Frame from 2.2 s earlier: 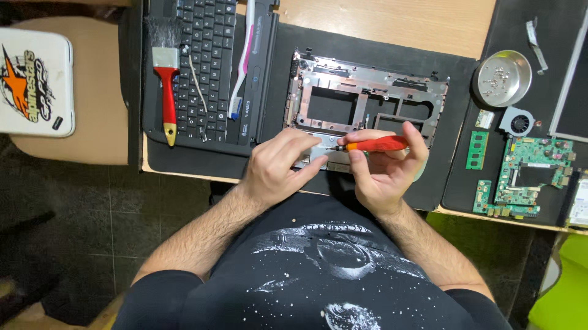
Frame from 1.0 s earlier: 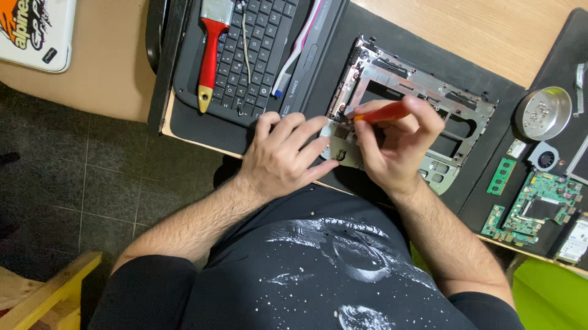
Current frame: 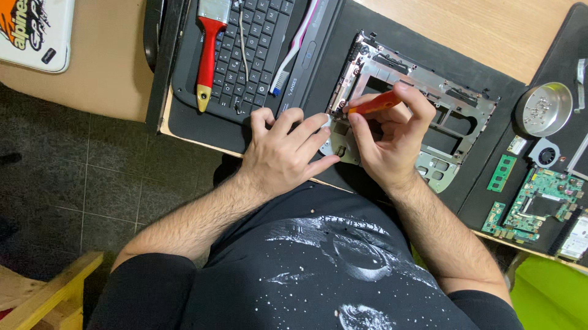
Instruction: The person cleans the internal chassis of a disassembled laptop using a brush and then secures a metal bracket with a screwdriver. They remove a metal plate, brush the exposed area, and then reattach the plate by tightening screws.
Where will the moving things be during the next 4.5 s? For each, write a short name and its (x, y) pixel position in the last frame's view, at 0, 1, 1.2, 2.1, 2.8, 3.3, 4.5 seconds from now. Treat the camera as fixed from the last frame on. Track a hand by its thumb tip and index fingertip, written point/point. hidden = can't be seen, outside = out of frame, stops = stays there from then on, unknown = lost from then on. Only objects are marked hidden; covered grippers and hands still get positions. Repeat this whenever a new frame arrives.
red-orange handled screwdriver: (369, 105) (367, 106) (369, 105) (364, 110) (358, 104) (357, 113) (348, 116)
right hand: (354, 114)/(399, 87) (351, 114)/(395, 88) (351, 113)/(397, 86) (346, 116)/(386, 93) (346, 109)/(372, 83) (341, 116)/(367, 100) (344, 119)/(353, 110)

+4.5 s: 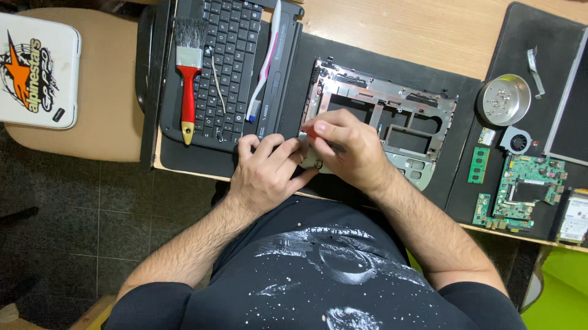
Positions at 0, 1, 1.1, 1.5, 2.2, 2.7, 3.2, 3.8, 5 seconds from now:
right hand: (311, 135)/(314, 125) (311, 135)/(313, 127) (307, 136)/(312, 128) (305, 134)/(317, 123) (313, 135)/(324, 126) stops

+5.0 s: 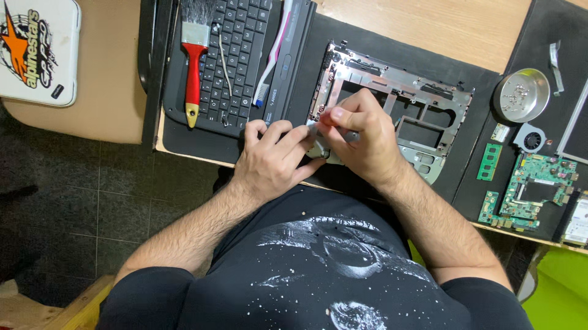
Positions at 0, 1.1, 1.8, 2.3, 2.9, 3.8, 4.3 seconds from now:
red-orange handled screwdriver: (327, 118) (337, 124) (465, 162) (473, 156) stops
silver metal laptop chassis: (382, 115) (382, 115) (382, 115) (382, 115) (382, 115) (377, 123) (396, 119)
left hand: (327, 156)/(310, 141) (328, 155)/(320, 142) (329, 158)/(320, 137) (328, 157)/(320, 138) (330, 159)/(323, 140) (325, 161)/(318, 142) (331, 156)/(321, 123)
right hand: (323, 120)/(335, 113) (330, 127)/(332, 110) (459, 168)/(487, 151) (462, 164)/(482, 146) (433, 182)/(452, 162) (434, 191)/(455, 157) (451, 174)/(453, 153)

